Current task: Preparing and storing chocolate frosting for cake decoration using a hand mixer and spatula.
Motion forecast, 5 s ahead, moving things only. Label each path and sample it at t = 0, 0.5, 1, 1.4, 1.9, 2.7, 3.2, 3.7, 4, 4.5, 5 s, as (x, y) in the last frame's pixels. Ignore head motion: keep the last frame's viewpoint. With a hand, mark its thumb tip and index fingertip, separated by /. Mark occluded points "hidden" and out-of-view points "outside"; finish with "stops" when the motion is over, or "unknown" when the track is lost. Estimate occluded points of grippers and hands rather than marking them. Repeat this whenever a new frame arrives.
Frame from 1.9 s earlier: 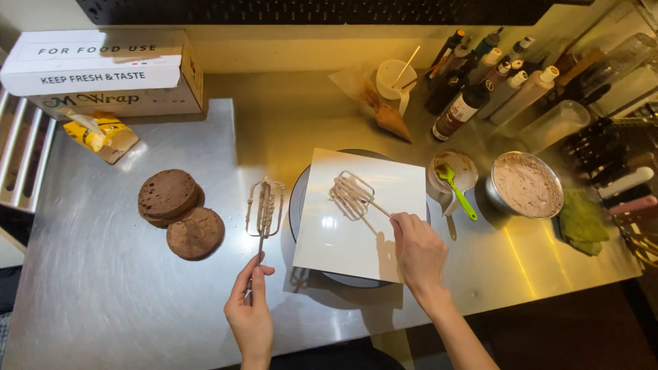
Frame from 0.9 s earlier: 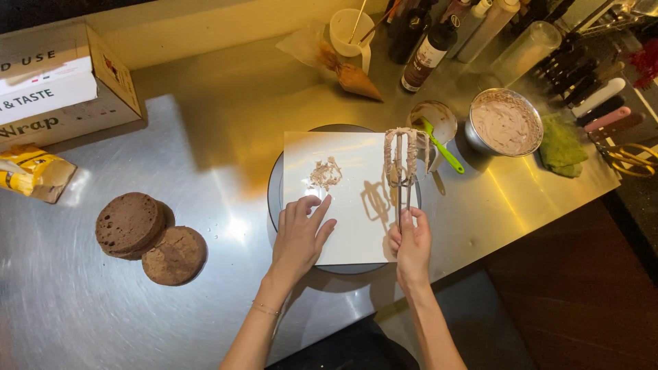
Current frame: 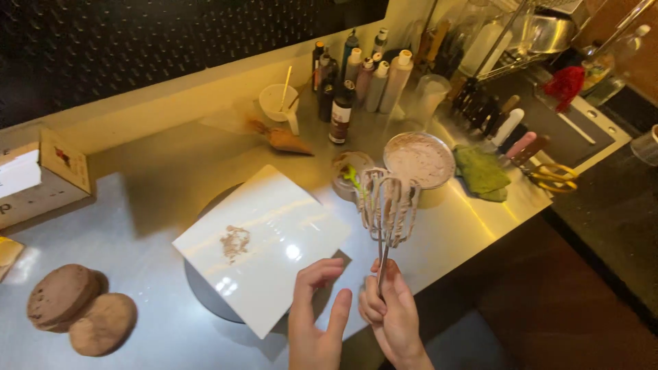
metal mixer beater: (380, 211) (304, 311) (182, 316) (174, 277) (180, 268) (169, 260) (176, 221) (234, 238) (235, 243) (185, 259) (167, 284)
metal mixer beater: (397, 216) (378, 228) (263, 236) (254, 244) (242, 236) (244, 238) (251, 198) (298, 212) (290, 224) (248, 241) (253, 224)
left hand: (341, 300)/(337, 282) (353, 306)/(362, 306) (226, 329)/(236, 317) (206, 306)/(226, 309) (202, 298)/(222, 302) (190, 294)/(211, 301) (160, 279)/(164, 267) (200, 285)/(205, 271) (202, 286)/(207, 267) (180, 320)/(180, 303) (214, 308)/(237, 317)
right hand: (386, 272)/(372, 269) (402, 280)/(397, 275) (311, 256)/(310, 252) (302, 254)/(302, 249) (290, 251)/(285, 245) (291, 256)/(285, 247) (295, 227)/(295, 219) (340, 246)/(341, 238) (332, 253)/(333, 247) (299, 255)/(289, 246) (301, 257)/(299, 246)

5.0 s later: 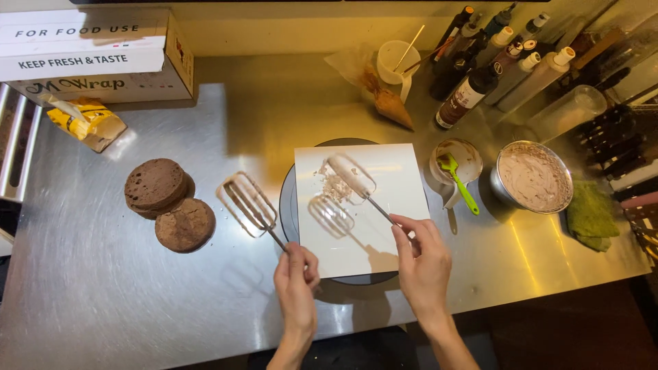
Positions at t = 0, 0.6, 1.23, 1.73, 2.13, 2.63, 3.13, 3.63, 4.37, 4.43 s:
metal mixer beater: (251, 208) (237, 205) (275, 206) (655, 263) outside outside (633, 189) (455, 181) (419, 181) (419, 177)
metal mixer beater: (353, 180) (191, 229) (242, 217) outside outside outside (640, 187) (448, 207) (415, 189) (416, 186)
green silicone spatula: (458, 182) (458, 182) (458, 182) (458, 182) (458, 182) (458, 182) (458, 182) (458, 182) (534, 169) (535, 166)
left hand: (289, 246)/(306, 262) (253, 245)/(270, 257) (287, 253)/(305, 267) outside outside outside (524, 264)/(507, 258) (499, 211)/(513, 235) (448, 187)/(447, 197) (450, 182)/(448, 190)
right hand: (394, 230)/(394, 219) (350, 245)/(342, 238) (400, 234)/(381, 229) unknown

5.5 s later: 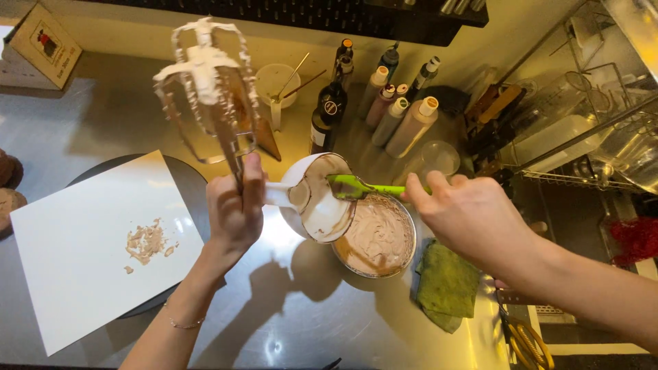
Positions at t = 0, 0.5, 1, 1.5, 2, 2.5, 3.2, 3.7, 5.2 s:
metal mixer beater: (221, 82) (148, 101) (96, 167) (146, 171) (140, 165) (133, 185) (189, 201) (210, 264) (294, 242)
metal mixer beater: (204, 111) (138, 147) (96, 210) (137, 213) (127, 215) (129, 253) (203, 281) (211, 280) (304, 249)
green silicone spatula: (372, 189) (385, 237) (368, 234) (367, 222) (448, 230) (438, 256) (407, 257) (401, 245) (415, 251)
chocolate-smeared white measuring cup: (318, 196) (327, 175) (312, 183) (342, 192) (342, 204) (334, 199) (362, 207) (302, 230) (303, 239)
left hand: (257, 163)/(261, 197) (236, 162)/(256, 193) (203, 185)/(230, 211) (233, 199)/(256, 223) (229, 200)/(250, 228) (234, 208)/(258, 230) (281, 207)/(289, 232) (255, 260)/(274, 267) (241, 272)/(288, 283)
right hand: (426, 205)/(420, 181) (416, 243)/(397, 260) (414, 269)/(404, 234) (410, 266)/(382, 271) (477, 271)/(474, 256) (475, 291)/(483, 258) (462, 267)/(459, 271) (415, 254)/(424, 248) (423, 284)/(423, 278)

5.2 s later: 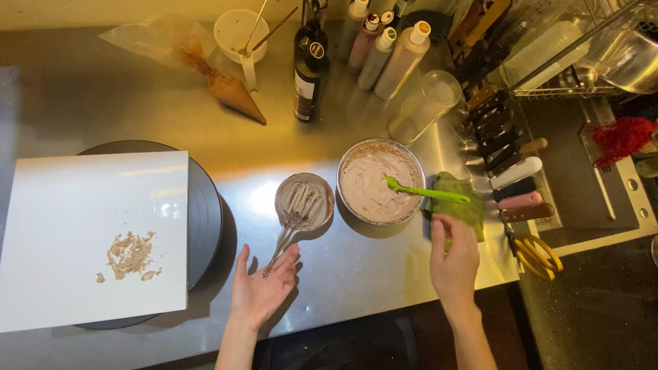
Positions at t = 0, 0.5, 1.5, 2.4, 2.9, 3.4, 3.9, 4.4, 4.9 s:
green silicone spatula: (424, 191) (409, 185) (407, 210) (415, 216) (442, 218) (413, 202) (439, 232) (427, 212) (439, 248)
steel bowl of chocolate frosting: (381, 183) (381, 183) (401, 205) (411, 204) (414, 204) (408, 201) (419, 205) (408, 207) (426, 209)
left hand: (244, 246)/(295, 247) (322, 267)/(332, 264) (402, 255)/(394, 253) (398, 252)/(385, 245) (369, 222)/(363, 211) (398, 252)/(386, 245) (377, 226)/(367, 213) (404, 254)/(396, 251) (384, 226)/(377, 211)
right hand: (437, 223)/(435, 217) (425, 192)/(439, 188) (430, 209)/(431, 228) (429, 217)/(426, 235) (471, 226)/(460, 215) (437, 206)/(424, 221) (455, 233)/(454, 232) (452, 216)/(448, 217) (446, 241)/(447, 245)

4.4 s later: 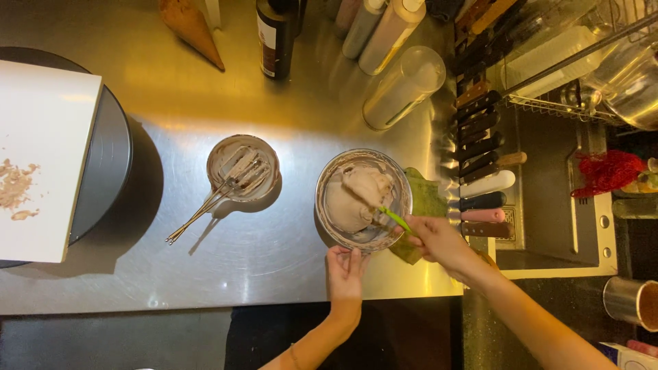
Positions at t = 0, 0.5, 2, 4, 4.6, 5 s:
green silicone spatula: (386, 211) (389, 251) (405, 238) (60, 162) outside outside
steel bowl of chocolate frosting: (363, 201) (378, 207) (387, 231) (12, 162) outside outside
left hand: (353, 251)/(345, 246) (335, 217)/(333, 199) (333, 248)/(320, 232) (102, 275)/(109, 264) (176, 169)/(177, 173) (84, 206)/(91, 196)
right hand: (410, 221)/(407, 221) (398, 246)/(400, 251) (422, 246)/(424, 235) (123, 197)/(125, 200) (139, 270)/(138, 271) (127, 217)/(136, 213)

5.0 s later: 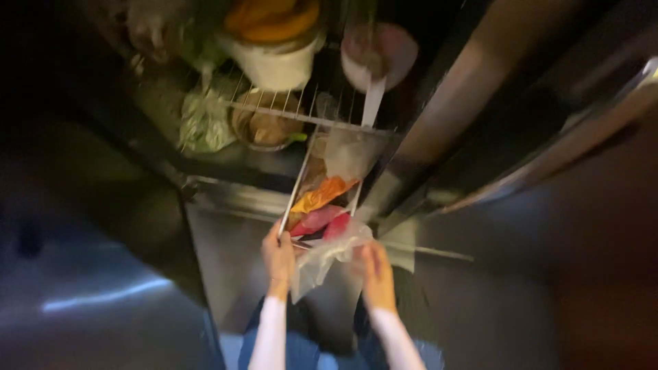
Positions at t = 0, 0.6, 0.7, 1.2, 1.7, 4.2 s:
metal tray of piping bags: (327, 190) (333, 265) (338, 268) (318, 281) (285, 281) hidden
piping bag of light brown frosting: (344, 154) (350, 212) (362, 213) (340, 232) (340, 229) hidden
left hand: (285, 233)/(285, 218) (267, 314)/(268, 284) (272, 320)/(273, 288) (262, 339)/(265, 313) (241, 341)/(243, 318) unknown
right hand: (365, 255)/(363, 244) (412, 256)/(414, 228) (397, 265)/(410, 223) (374, 242)/(374, 233) (350, 224)/(344, 223) unknown

